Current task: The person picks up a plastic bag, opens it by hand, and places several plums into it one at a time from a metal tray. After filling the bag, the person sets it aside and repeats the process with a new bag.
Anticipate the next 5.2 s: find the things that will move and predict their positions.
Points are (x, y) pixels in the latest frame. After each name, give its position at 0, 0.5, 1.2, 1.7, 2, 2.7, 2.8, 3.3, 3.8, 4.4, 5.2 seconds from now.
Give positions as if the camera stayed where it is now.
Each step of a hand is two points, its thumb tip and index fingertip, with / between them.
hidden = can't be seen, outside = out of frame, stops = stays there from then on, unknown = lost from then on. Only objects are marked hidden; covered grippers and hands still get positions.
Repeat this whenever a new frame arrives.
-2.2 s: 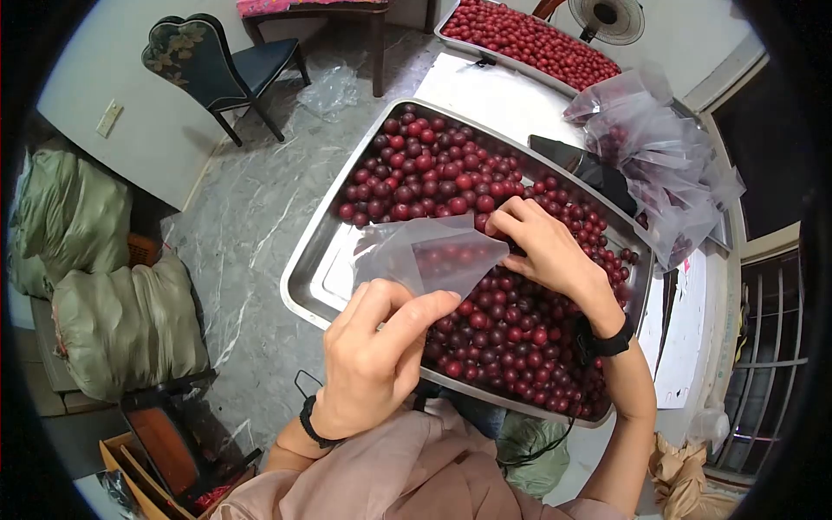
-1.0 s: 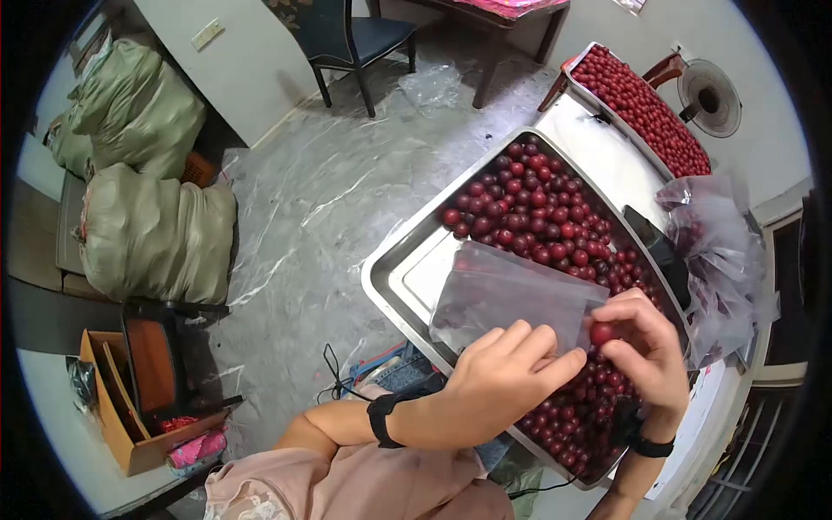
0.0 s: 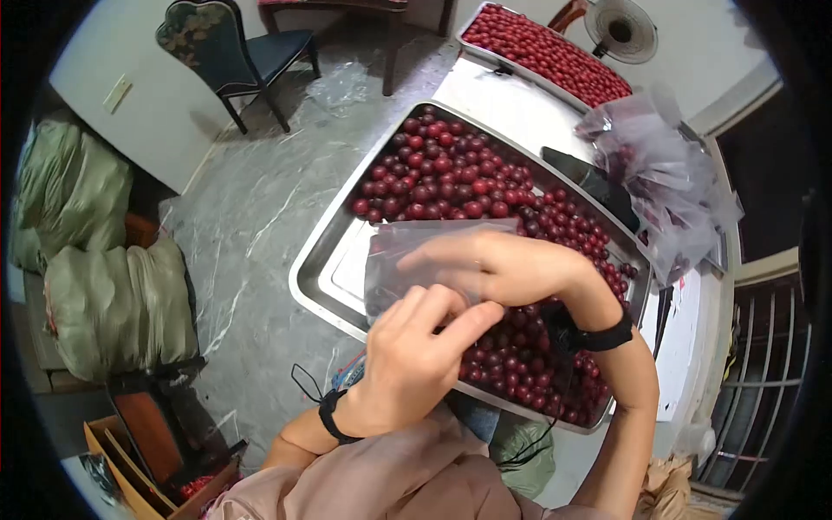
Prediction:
clear plastic bag: (432, 265) (453, 257) (430, 265) (408, 268) (411, 267) (437, 256) (448, 252) (454, 253) (468, 254) (429, 269) (426, 265)
dark red plum: hidden hidden (564, 247) (511, 265) hidden hidden hidden hidden hidden hidden hidden
left hand: (461, 328)/(494, 314) (440, 323)/(477, 304) (463, 329)/(494, 307) (475, 338)/(499, 303) (479, 343)/(501, 307) (442, 319)/(476, 299) (433, 315)/(468, 295) (435, 316)/(468, 292) (447, 309)/(480, 288) (457, 336)/(492, 317) (472, 337)/(498, 316)
right hand: (448, 287)/(412, 265) (526, 263)/(522, 245) (564, 262)/(547, 236) (495, 282)/(475, 246) (444, 279)/(425, 262) (514, 242)/(476, 235) (559, 223)/(531, 220) (508, 269)/(498, 245) (594, 236)/(583, 204) (477, 281)/(459, 254) (430, 277)/(403, 256)

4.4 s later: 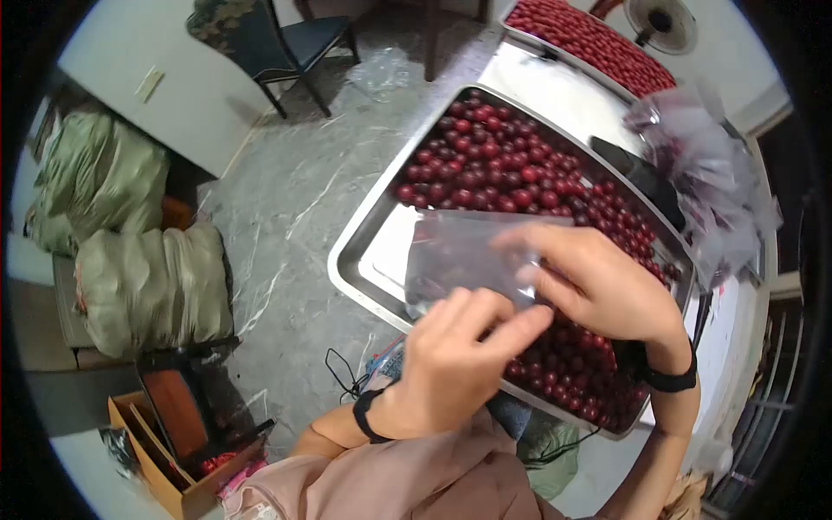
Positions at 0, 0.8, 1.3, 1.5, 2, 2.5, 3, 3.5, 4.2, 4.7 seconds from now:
clear plastic bag: (477, 260) (473, 255) (484, 249) (493, 242) (486, 235) (487, 236) (484, 250) (472, 265) (473, 267) (486, 258)
dark red plum: hidden hidden hidden hidden hidden hidden (579, 262) (503, 279) hidden hidden
left hand: (502, 333)/(541, 315) (517, 335)/(546, 314) (487, 324)/(529, 310) (466, 306)/(501, 288) (457, 291)/(488, 268) (457, 293)/(492, 270) (480, 301)/(516, 278) (535, 338)/(566, 314) (537, 343)/(564, 317) (493, 313)/(528, 303)
right hand: (527, 275)/(510, 246) (475, 267)/(449, 244) (494, 278)/(464, 246) (589, 252)/(562, 234) (524, 281)/(513, 265) (502, 279)/(500, 261) (592, 284)/(569, 237) (519, 293)/(485, 272) (462, 292)/(439, 270) (558, 283)/(528, 268)

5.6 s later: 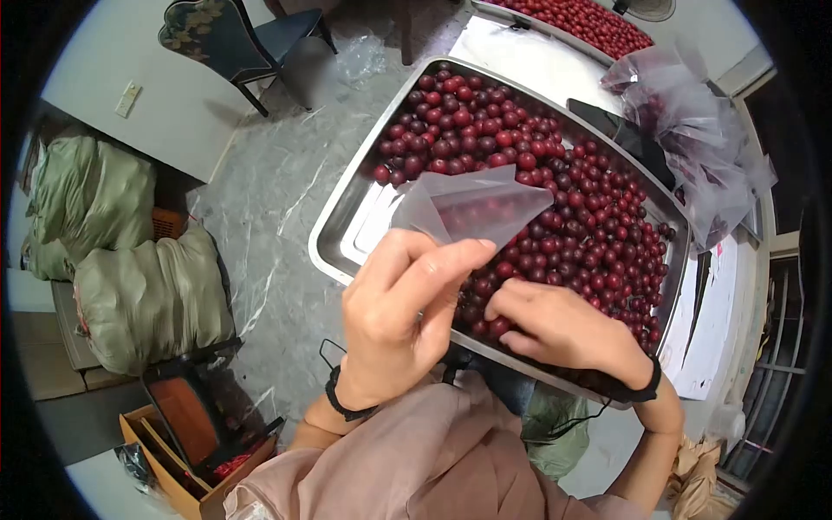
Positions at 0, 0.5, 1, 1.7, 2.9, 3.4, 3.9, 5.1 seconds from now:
clear plastic bag: (468, 213) (439, 230) (440, 233) (444, 223) (446, 210) (456, 215) (435, 235) (453, 214)
red plum: (499, 328) (527, 223) (455, 240) hidden hidden hidden hidden hidden
dark red plum: hidden hidden hidden hidden (475, 319) (506, 226) (455, 242) hidden
left hand: (448, 271)/(477, 248) (494, 297)/(528, 278) (514, 310)/(540, 283) (465, 279)/(496, 264) (426, 257)/(438, 236) (444, 278)/(470, 262) (485, 303)/(519, 280) (437, 262)/(458, 248)
right hand: (514, 332)/(503, 315) (541, 245)/(519, 205) (467, 251)/(443, 230) (508, 231)/(468, 220) (485, 323)/(481, 305) (522, 250)/(504, 199) (477, 260)/(437, 237) (566, 266)/(553, 256)

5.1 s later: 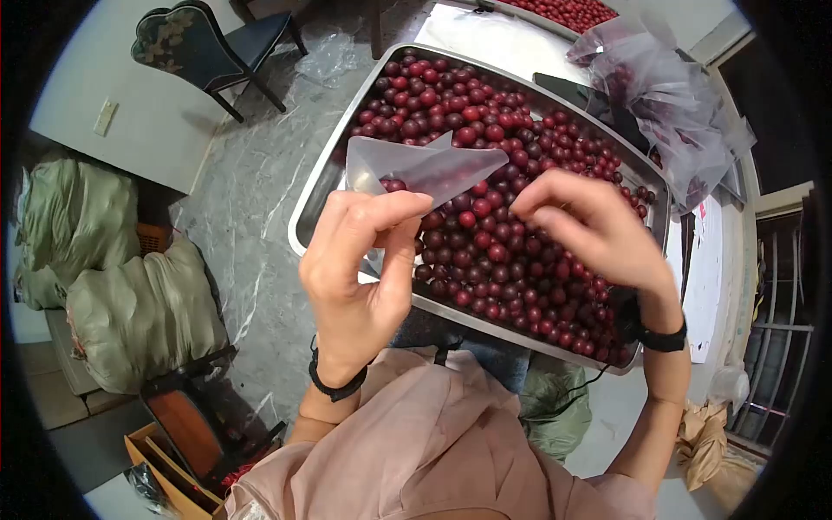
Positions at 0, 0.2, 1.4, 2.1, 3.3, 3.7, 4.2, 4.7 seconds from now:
clear plastic bag: (416, 173) (422, 175) (396, 200) (399, 204) (407, 177) (412, 174) (411, 174) (410, 164)
dark red plum: hidden hidden (485, 160) (416, 212) hidden hidden hidden hidden
dark red plum: hidden hidden hidden hidden hidden (477, 273) (458, 166) hidden
left hand: (406, 223)/(422, 203) (410, 225)/(425, 204) (440, 252)/(468, 226) (473, 275)/(497, 246) (398, 234)/(416, 207) (404, 235)/(416, 214) (408, 238)/(432, 215) (420, 249)/(441, 233)
right hand: (538, 220)/(524, 212) (490, 271)/(490, 250) (483, 198)/(468, 157) (430, 219)/(403, 207) (483, 283)/(486, 260) (479, 289)/(483, 261) (479, 185)/(453, 144) (422, 216)/(415, 205)

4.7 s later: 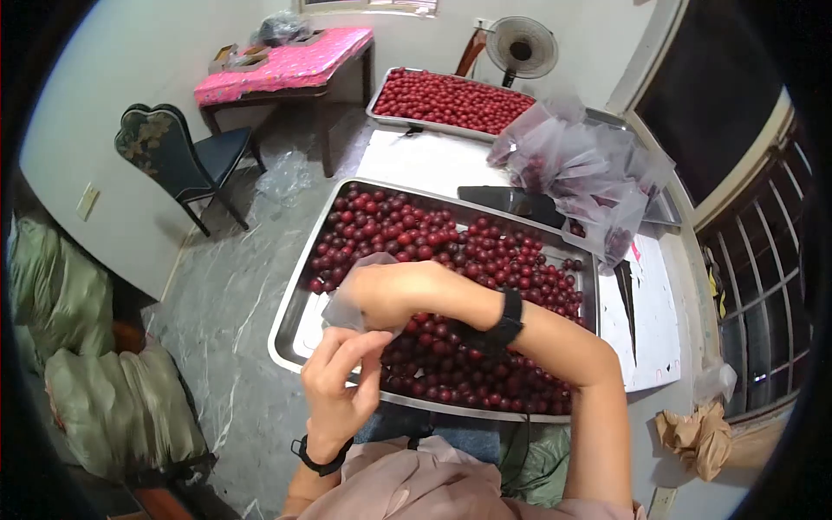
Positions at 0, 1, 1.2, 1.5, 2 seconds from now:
clear plastic bag: (356, 294) (368, 303) (370, 303) (375, 306) (353, 307)
left hand: (370, 349)/(381, 337) (354, 333)/(360, 315) (361, 338)/(368, 319) (362, 340)/(367, 316) (327, 297)/(343, 272)
right hand: (372, 327)/(366, 319) (417, 358)/(425, 336) (371, 377)/(387, 348) (352, 361)/(361, 343) (352, 357)/(363, 346)

